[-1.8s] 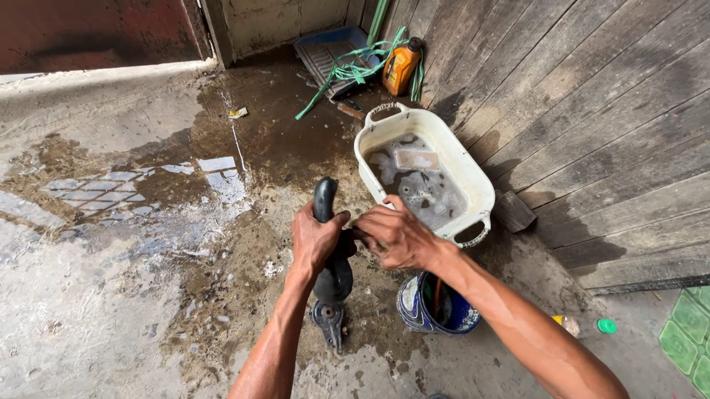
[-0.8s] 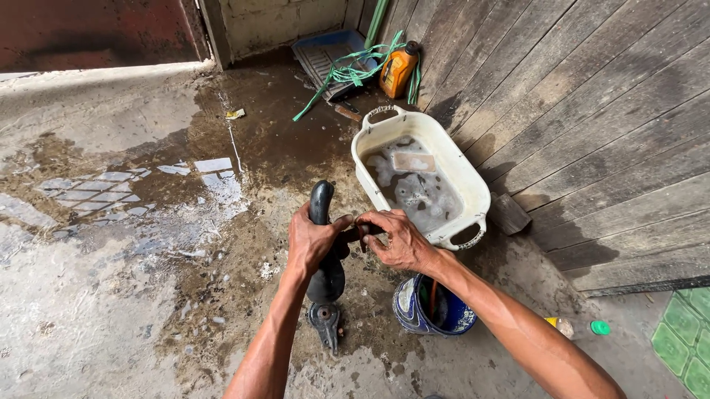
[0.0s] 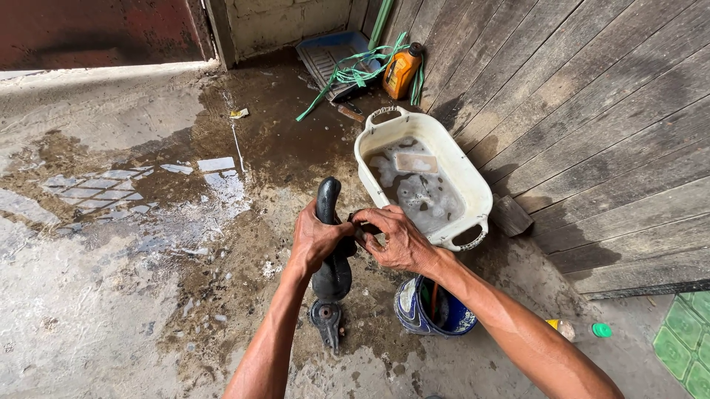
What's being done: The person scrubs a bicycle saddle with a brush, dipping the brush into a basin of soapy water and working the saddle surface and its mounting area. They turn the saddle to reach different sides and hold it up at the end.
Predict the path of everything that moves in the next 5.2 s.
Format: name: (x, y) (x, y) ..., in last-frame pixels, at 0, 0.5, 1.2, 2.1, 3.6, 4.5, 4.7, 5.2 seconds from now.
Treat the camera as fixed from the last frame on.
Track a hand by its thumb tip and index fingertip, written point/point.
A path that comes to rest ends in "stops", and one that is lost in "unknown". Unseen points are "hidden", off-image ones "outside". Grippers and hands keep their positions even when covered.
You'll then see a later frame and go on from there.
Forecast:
black bicycle saddle with seat post: (333, 244) (336, 246) (338, 246) (339, 249) (343, 253) (338, 253) (340, 253) (343, 256)
small piece of sandpaper: (357, 229) (359, 238) (367, 237) (368, 240) hidden (371, 262) (366, 264) (362, 274)
left hand: (350, 230)/(331, 204) (352, 232)/(334, 209) (362, 238)/(341, 205) (363, 239)/(345, 208) (362, 225)/(347, 208) (356, 244)/(341, 217) stops
right hand: (369, 237)/(357, 219) (364, 254)/(362, 230) (376, 253)/(371, 233) (369, 260)/(368, 236) (373, 246)/(378, 238) (370, 249)/(363, 238) (378, 248)/(389, 247) (370, 271)/(384, 252)

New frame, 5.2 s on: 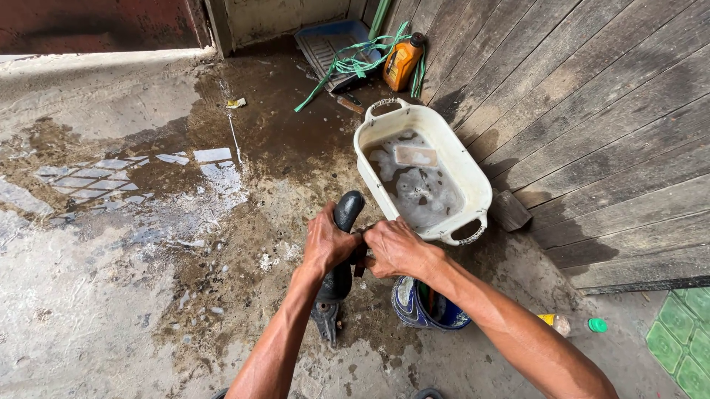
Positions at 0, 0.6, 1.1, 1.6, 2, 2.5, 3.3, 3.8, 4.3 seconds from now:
left hand: (354, 239)/(341, 210) (358, 230)/(345, 209) (360, 244)/(367, 214) (347, 226)/(342, 219) (350, 234)/(350, 205) (341, 230)/(345, 200) (342, 224)/(345, 207) (340, 236)/(339, 216) (333, 228)/(325, 221)
right hand: (367, 265)/(382, 245) (374, 250)/(374, 232) (378, 266)/(380, 262) (366, 232)/(369, 235) (362, 253)/(371, 255) (367, 243)/(377, 241) (370, 238)/(376, 245) (356, 252)/(364, 257) (364, 234)/(365, 237)

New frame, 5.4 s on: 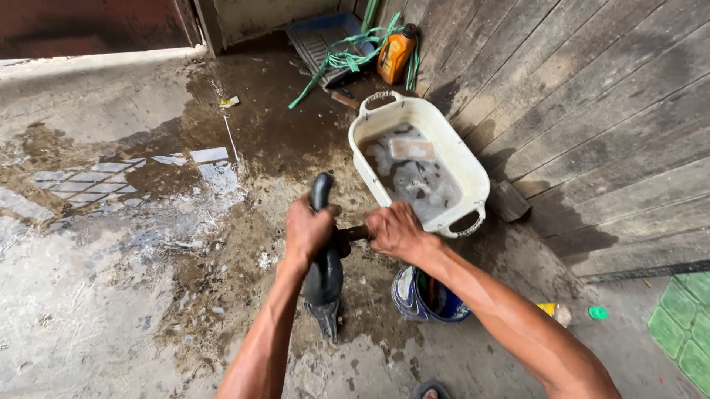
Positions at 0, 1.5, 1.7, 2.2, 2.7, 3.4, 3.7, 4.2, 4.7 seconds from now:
black bicycle saddle with seat post: (326, 242) (307, 245) (312, 232) (294, 238) (296, 241) (302, 239) (314, 236) (311, 255) (316, 265)
left hand: (328, 215)/(322, 205) (312, 214)/(304, 211) (318, 206)/(318, 189) (296, 209)/(290, 216) (297, 210)/(292, 213) (305, 210)/(301, 197) (318, 217)/(323, 198) (319, 225)/(310, 220) (321, 224)/(317, 238)
right hand: (380, 231)/(379, 227) (374, 226)/(378, 224) (375, 247)/(386, 237) (390, 213)/(391, 213) (379, 216)/(379, 213) (369, 232)/(381, 231) (378, 256)/(386, 255) (371, 240)/(378, 242) (363, 234)/(373, 231)

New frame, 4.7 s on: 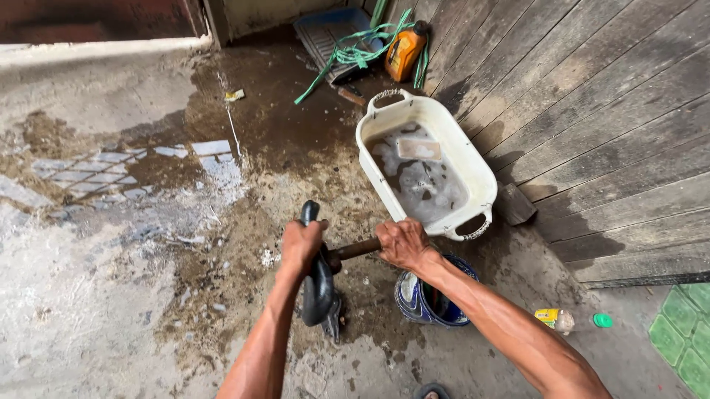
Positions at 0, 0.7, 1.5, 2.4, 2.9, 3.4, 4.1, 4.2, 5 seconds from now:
black bicycle saddle with seat post: (318, 263) (311, 262) (322, 246) (323, 250) (320, 252) (325, 253) (327, 255) (327, 255) (330, 248)
left hand: (324, 221)/(320, 235) (317, 227)/(309, 222) (327, 220)/(324, 208) (329, 226)/(328, 211) (326, 220)/(319, 211) (329, 225)/(324, 211) (333, 215)/(323, 210) (330, 212)/(320, 210) (333, 218)/(324, 222)
right hand: (367, 233)/(376, 231) (374, 252)/(378, 242) (384, 244)/(391, 248) (387, 262)/(392, 256) (376, 250)/(389, 256) (372, 260)/(387, 261) (359, 259)/(345, 236) (359, 259)/(342, 233) (411, 203)/(410, 204)

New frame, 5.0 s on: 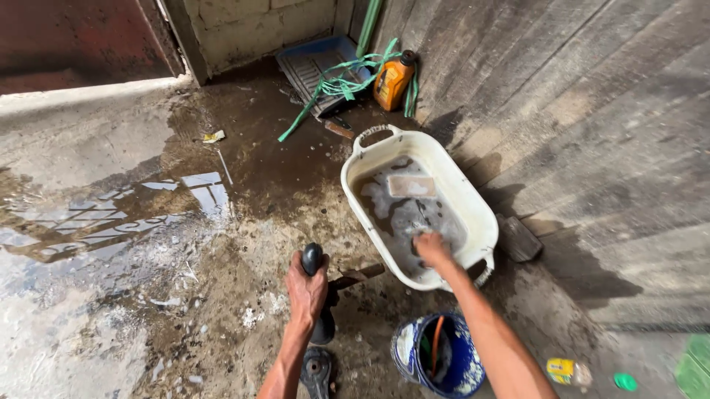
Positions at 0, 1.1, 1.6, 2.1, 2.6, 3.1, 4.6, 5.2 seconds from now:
black bicycle saddle with seat post: (323, 290) (322, 283) (302, 287) (321, 288) (316, 263) (326, 241) (312, 240) (311, 246)
left hand: (325, 258)/(316, 261) (323, 262)/(321, 261) (305, 273)/(307, 267) (328, 271)/(319, 261) (326, 242)/(327, 236) (340, 249)/(316, 194) (341, 265)/(315, 230) (326, 242)/(311, 211)
right hand: (409, 235)/(408, 235) (364, 245)/(355, 249) (383, 249)/(386, 257) (347, 289)/(343, 277) (351, 288)/(358, 290) (374, 262)/(354, 249) (368, 259)/(363, 239) (366, 256)/(367, 235)

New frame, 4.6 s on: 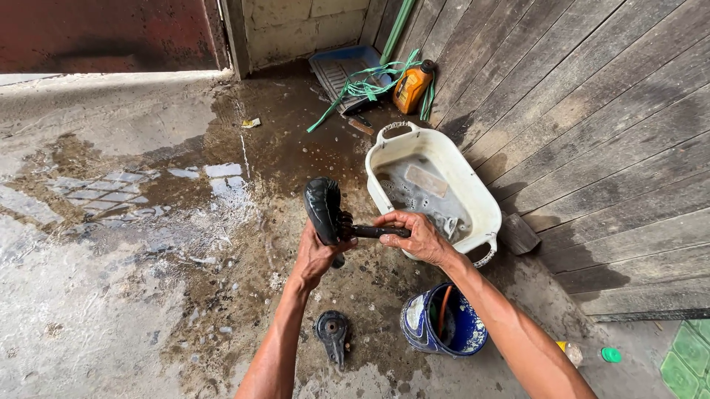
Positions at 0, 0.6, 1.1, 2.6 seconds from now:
black bicycle saddle with seat post: (331, 222) (331, 225) (321, 223) (346, 252)
left hand: (356, 245)/(334, 214) (347, 220)/(337, 189) (348, 234)/(341, 219) (334, 228)/(355, 243)
right hand: (382, 241)/(377, 225) (379, 240)/(381, 221) (377, 234)/(380, 222) (387, 214)/(388, 228)

